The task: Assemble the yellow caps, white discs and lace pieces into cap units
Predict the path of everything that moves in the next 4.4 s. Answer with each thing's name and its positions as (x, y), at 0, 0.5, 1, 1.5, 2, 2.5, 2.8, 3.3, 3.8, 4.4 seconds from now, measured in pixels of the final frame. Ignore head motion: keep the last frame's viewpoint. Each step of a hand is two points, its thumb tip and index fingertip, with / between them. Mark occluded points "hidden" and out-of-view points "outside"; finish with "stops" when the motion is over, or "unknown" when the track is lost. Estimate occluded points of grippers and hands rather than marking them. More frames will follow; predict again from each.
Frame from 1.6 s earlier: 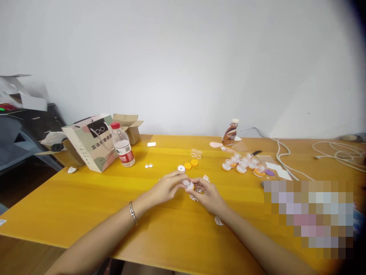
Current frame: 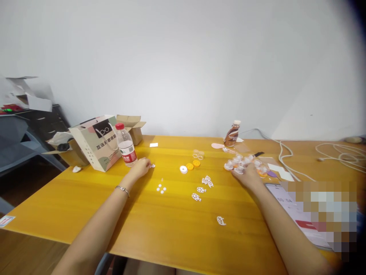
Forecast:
small white round insert: (150, 166) (163, 177) (180, 190) hidden hidden hidden hidden hidden hidden hidden
white disc: (183, 168) (183, 168) (183, 168) (182, 185) (182, 190) stops
left hand: (149, 165)/(150, 166) (182, 188)/(182, 188) (182, 172)/(184, 168) (181, 189)/(182, 182) (162, 176)/(163, 178) (164, 177)/(164, 180) (178, 185)/(179, 186) (182, 191)/(180, 192) (182, 189)/(182, 190) (180, 189)/(181, 189)
right hand: (232, 169)/(242, 165) (221, 166)/(224, 164) (215, 169)/(216, 166) (214, 170)/(213, 167) (209, 172)/(208, 172) (193, 189)/(189, 188) (189, 199)/(179, 194) (190, 200)/(179, 194) (190, 199)/(177, 195) (193, 184)/(187, 181)

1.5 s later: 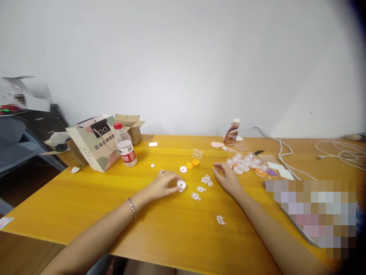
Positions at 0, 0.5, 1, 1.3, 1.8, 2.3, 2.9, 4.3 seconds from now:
white disc: (181, 185) (182, 189) (182, 189) (181, 189) (183, 190) (182, 190) (181, 189) (190, 181)
left hand: (181, 189)/(181, 182) (161, 176)/(163, 178) (163, 177)/(163, 180) (178, 185)/(178, 186) (181, 191)/(180, 192) (181, 189)/(181, 190) (180, 189)/(180, 189) (158, 193)/(160, 190)
right hand: (214, 169)/(213, 166) (209, 171)/(207, 171) (192, 188)/(188, 188) (189, 198)/(178, 193) (190, 199)/(179, 193) (190, 199)/(177, 195) (192, 183)/(187, 181) (193, 181)/(194, 180)

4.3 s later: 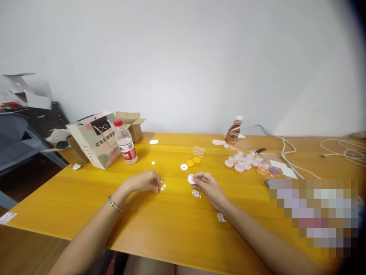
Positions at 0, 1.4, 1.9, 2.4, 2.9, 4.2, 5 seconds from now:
white disc: (191, 179) (190, 181) (190, 182) (190, 183) (188, 184) (185, 188) (187, 191)
left hand: (159, 190)/(161, 187) (177, 182)/(183, 179) (163, 183)/(163, 182) (159, 178)/(161, 182) (182, 182)/(182, 181) (186, 184)/(187, 185) (182, 188)/(188, 189)
right hand: (194, 179)/(195, 177) (190, 183)/(191, 179) (190, 184)/(191, 179) (190, 184)/(189, 179) (189, 186)/(190, 178) (187, 188)/(188, 181) (186, 190)/(188, 183)

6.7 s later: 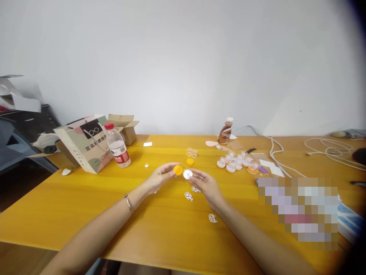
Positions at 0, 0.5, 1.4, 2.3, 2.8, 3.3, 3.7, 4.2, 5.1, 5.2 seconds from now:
yellow cap: (178, 170) (183, 177) (185, 177) (177, 183) hidden hidden hidden (175, 188) stops
white lace piece: hidden hidden hidden hidden (201, 181) (192, 179) (187, 188) (185, 191) (186, 186) (186, 186)
left hand: (176, 172)/(180, 163) (183, 182)/(186, 172) (183, 182)/(187, 170) (179, 188)/(183, 180) (189, 201)/(193, 192) (191, 202)/(191, 199) (188, 189)/(187, 183) (184, 185)/(186, 182) (183, 188)/(190, 184) (184, 189)/(190, 185)
right hand: (190, 177)/(190, 169) (187, 180)/(186, 172) (190, 178)/(186, 176) (198, 169)/(195, 170) (201, 183)/(204, 181) (192, 182)/(197, 181) (188, 188)/(188, 188) (186, 192)/(189, 192) (188, 187)/(186, 188) (187, 187)/(186, 188)

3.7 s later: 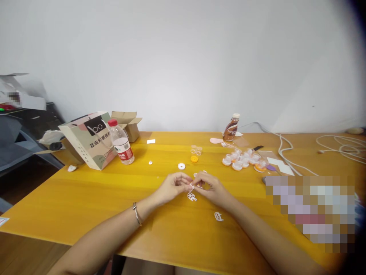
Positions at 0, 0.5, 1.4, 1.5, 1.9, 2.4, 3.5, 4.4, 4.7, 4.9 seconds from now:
white lace piece: (192, 186) (190, 188) (192, 184) (192, 184) (199, 169) (201, 169) (189, 178) (179, 181) stops
white lace piece: (197, 175) (197, 175) (197, 175) (197, 175) (197, 175) hidden (188, 179) hidden hidden hidden
left hand: (193, 186)/(193, 181) (189, 182)/(191, 180) (189, 186)/(195, 182) (189, 186)/(195, 183) (191, 184)/(195, 173) (196, 177)/(200, 179) (187, 182)/(192, 174) (180, 181)/(183, 181) (180, 183)/(183, 185) (182, 180)/(185, 179)
right hand: (193, 186)/(193, 186) (191, 189)/(194, 190) (193, 185)/(191, 186) (193, 185)/(191, 186) (201, 170)/(201, 173) (203, 169)/(203, 166) (191, 181)/(187, 173) (181, 191)/(182, 177) stops

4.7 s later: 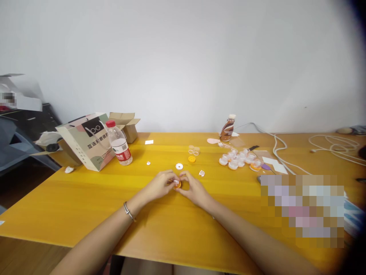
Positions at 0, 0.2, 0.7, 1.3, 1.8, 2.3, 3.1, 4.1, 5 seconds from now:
yellow cap: (178, 184) (180, 185) (185, 183) (187, 181) (186, 186) (186, 186) (186, 188) (198, 169) hidden
white lace piece: (176, 182) (178, 181) (186, 179) hidden hidden hidden hidden hidden hidden
clear plastic cover: (191, 149) (191, 149) (192, 148) (184, 177) (181, 183) (181, 183) (181, 181) (196, 163) hidden
small white round insert: (148, 163) (148, 163) (148, 163) (148, 163) (148, 163) (148, 163) (148, 163) hidden (180, 187)
left hand: (178, 183)/(181, 184) (180, 179)/(183, 178) (193, 149)/(194, 144) (186, 179)/(186, 171) (182, 185)/(187, 182) (182, 184)/(184, 180) (179, 186)/(185, 175) (162, 166)/(167, 157) (180, 181)/(183, 179)
right hand: (177, 188)/(178, 177) (179, 188)/(178, 178) (184, 187)/(185, 179) (184, 184)/(180, 178) (184, 191)/(180, 186) (182, 191)/(179, 189) (183, 191)/(178, 189) (196, 171)/(195, 167) (216, 159)/(227, 152)

